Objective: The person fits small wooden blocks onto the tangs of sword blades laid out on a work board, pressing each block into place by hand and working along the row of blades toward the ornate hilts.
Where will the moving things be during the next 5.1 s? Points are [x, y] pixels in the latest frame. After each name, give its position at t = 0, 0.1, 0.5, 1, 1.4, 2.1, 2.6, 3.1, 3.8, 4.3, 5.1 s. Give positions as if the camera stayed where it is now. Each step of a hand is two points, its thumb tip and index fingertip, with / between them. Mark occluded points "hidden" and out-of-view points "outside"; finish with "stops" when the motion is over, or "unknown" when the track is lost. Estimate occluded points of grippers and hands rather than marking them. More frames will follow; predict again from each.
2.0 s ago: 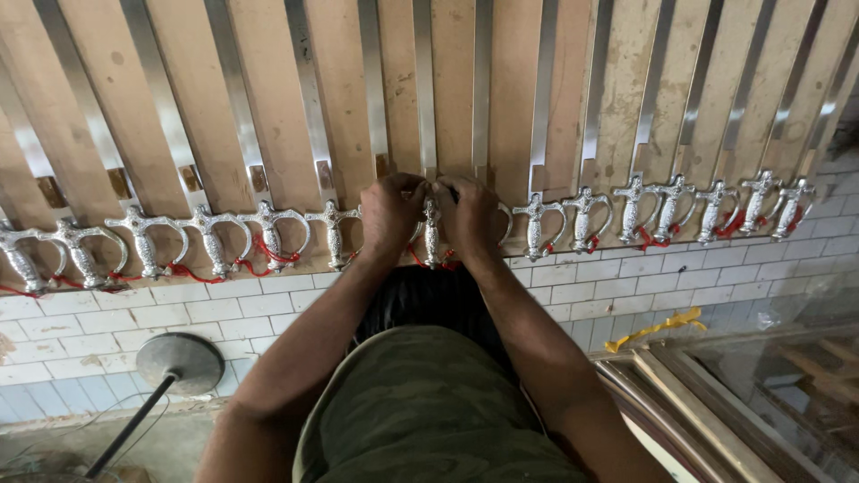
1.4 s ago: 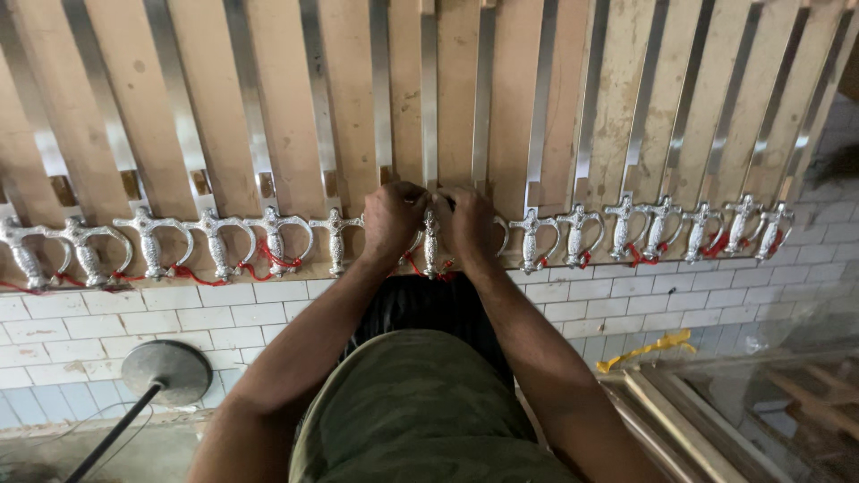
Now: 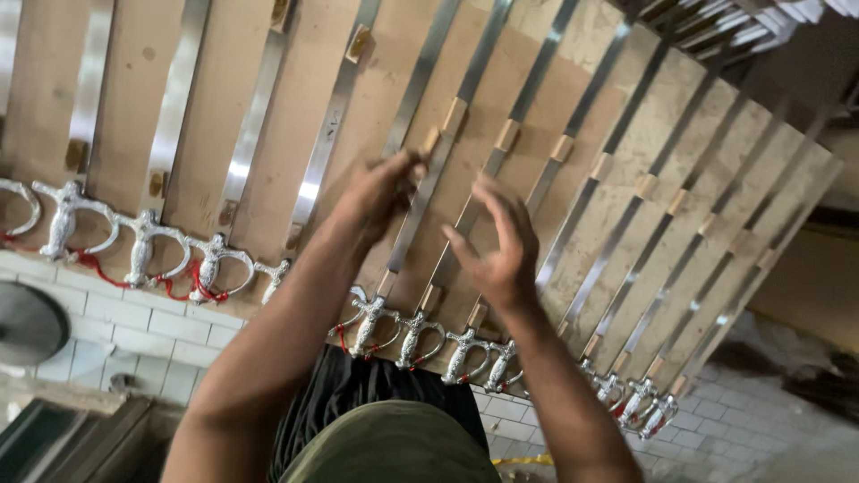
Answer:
small wooden block: [431, 140] [427, 167] [405, 159] [409, 103] [411, 100] [408, 99] [401, 103] stops
left hand: [417, 150]/[426, 156] [405, 178]/[420, 182] [394, 174]/[403, 179] [392, 99]/[388, 88] [402, 101]/[397, 93] [406, 91]/[396, 73] [335, 283]/[315, 265] [355, 279]/[346, 272] [317, 314]/[306, 301] [317, 295]/[308, 285] [339, 264]/[335, 260]
right hand: [452, 227]/[478, 190] [428, 218]/[453, 166] [400, 186]/[412, 157] [406, 113]/[413, 88] [409, 110]/[414, 86] [415, 75]/[402, 59] [473, 299]/[482, 294] [394, 336]/[404, 321] [338, 271]/[340, 251] [341, 272]/[345, 251] [370, 266]/[373, 255]

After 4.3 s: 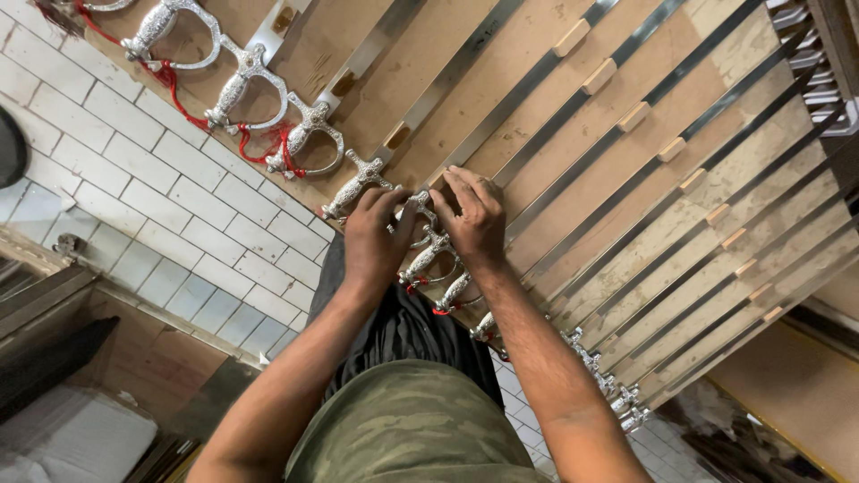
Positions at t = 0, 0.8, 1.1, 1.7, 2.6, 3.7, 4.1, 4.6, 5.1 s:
small wooden block: [397, 136] [397, 136] [397, 136] [397, 136] [393, 186] [394, 144] stops
left hand: [414, 205]/[408, 192] [441, 182]/[434, 178] [440, 183]/[435, 178] [438, 181]/[431, 175] [398, 186]/[398, 196] [383, 138]/[383, 135] [389, 142]/[388, 136] [389, 145]/[388, 136] [390, 135]/[383, 121]
right hand: [434, 193]/[449, 172] [468, 196]/[473, 187] [454, 178]/[458, 169] [445, 173]/[449, 167] [424, 250]/[452, 230] [382, 161]/[401, 132] [386, 161]/[401, 138] [395, 162]/[395, 145] [420, 179]/[440, 154]

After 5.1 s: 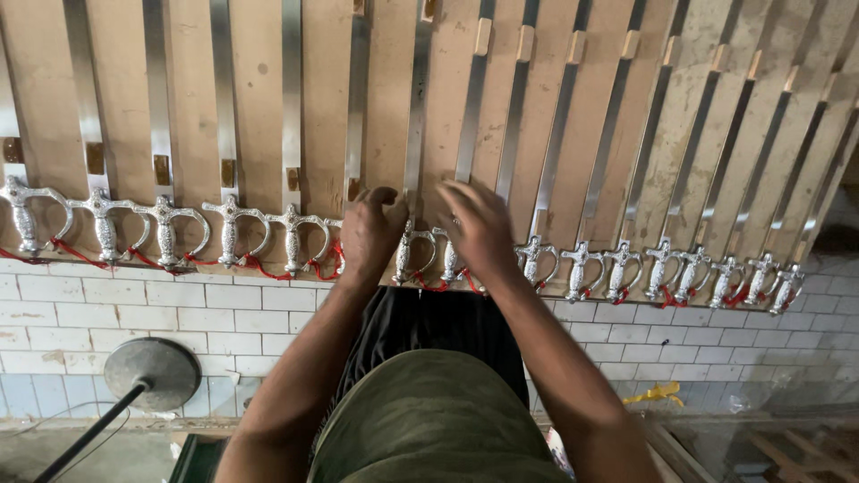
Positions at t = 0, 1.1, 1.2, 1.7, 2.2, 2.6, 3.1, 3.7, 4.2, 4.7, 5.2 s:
small wooden block: [428, 8] [468, 58] [464, 63] [429, 23] [425, 13] [423, 14] [424, 13] [424, 14] [426, 8] [423, 8] [416, 24]
left hand: [402, 199]/[392, 193] [453, 66]/[461, 80] [451, 72]/[455, 87] [410, 29]/[414, 33] [416, 11]/[409, 9] [418, 15]/[413, 13] [422, 8]/[417, 5] [425, 5]/[420, 3] outside outside [350, 174]/[332, 165]
right hand: [442, 215]/[443, 189] [496, 99]/[511, 52] [476, 93]/[487, 45] [439, 41]/[442, 5] [426, 33]/outside [424, 26]/[422, 0] [469, 109]/[473, 83] [467, 93]/[487, 50] [441, 30]/outside [447, 53]/[444, 4] [482, 258]/[484, 241]

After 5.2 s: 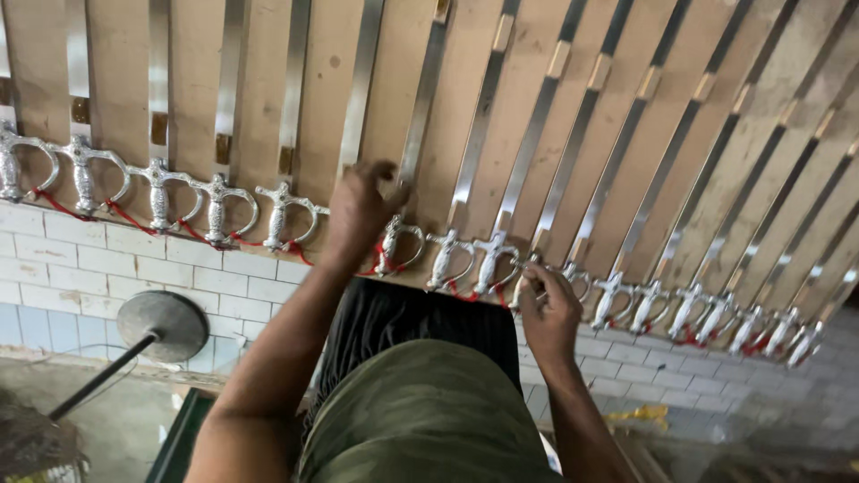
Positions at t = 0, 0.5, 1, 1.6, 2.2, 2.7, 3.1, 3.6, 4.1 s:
small wooden block: [401, 192] [414, 221] [413, 208] [403, 197] stops
left hand: [409, 180]/[391, 168] [405, 221]/[404, 216] [387, 221]/[385, 214] [394, 200]/[394, 192] [398, 200]/[396, 193] [399, 201]/[397, 193] [396, 200]/[398, 193] [396, 195]/[398, 189] [395, 185]/[389, 175]
right hand: [525, 281]/[530, 264] [424, 269]/[438, 235] [413, 229]/[422, 206] [399, 211]/[401, 191] [400, 209]/[402, 193] [400, 207]/[402, 195] [400, 208]/[405, 198] [405, 207]/[407, 201] [428, 220]/[437, 195]

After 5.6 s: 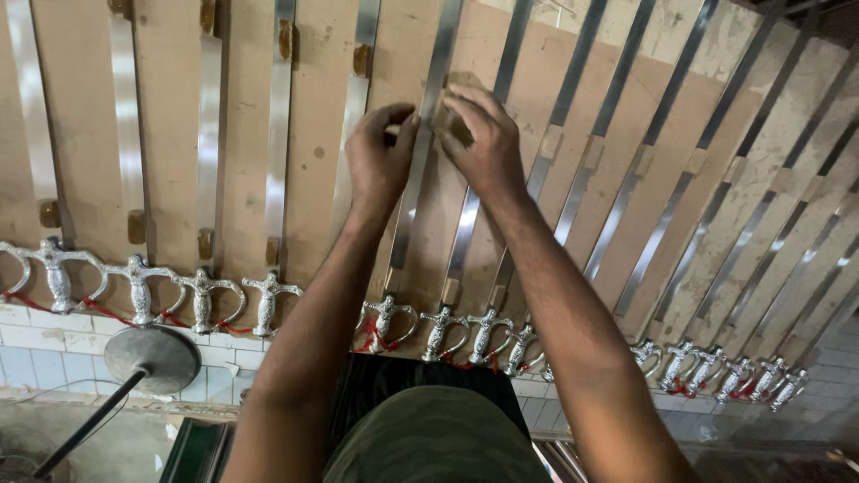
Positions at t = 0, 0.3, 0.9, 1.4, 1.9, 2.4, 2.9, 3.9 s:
small wooden block: [442, 105] [434, 90] [431, 91] [432, 91] [432, 91] [430, 94] [430, 94] hidden
small wooden block: [361, 60] [361, 60] [361, 60] [361, 60] [361, 60] [352, 59] [377, 159] [369, 73]
left hand: [415, 113]/[409, 101] [426, 94]/[420, 89] [425, 101]/[421, 94] [432, 97]/[425, 91] [431, 91]/[422, 83] [361, 44]/[340, 40] [363, 162]/[358, 179] [347, 62]/[343, 54]
right hand: [436, 131]/[445, 98] [429, 114]/[439, 71] [427, 111]/[431, 74] [430, 113]/[430, 84] [440, 99]/[429, 64] [451, 223]/[463, 194] [363, 194]/[366, 158] [352, 81]/[355, 39]

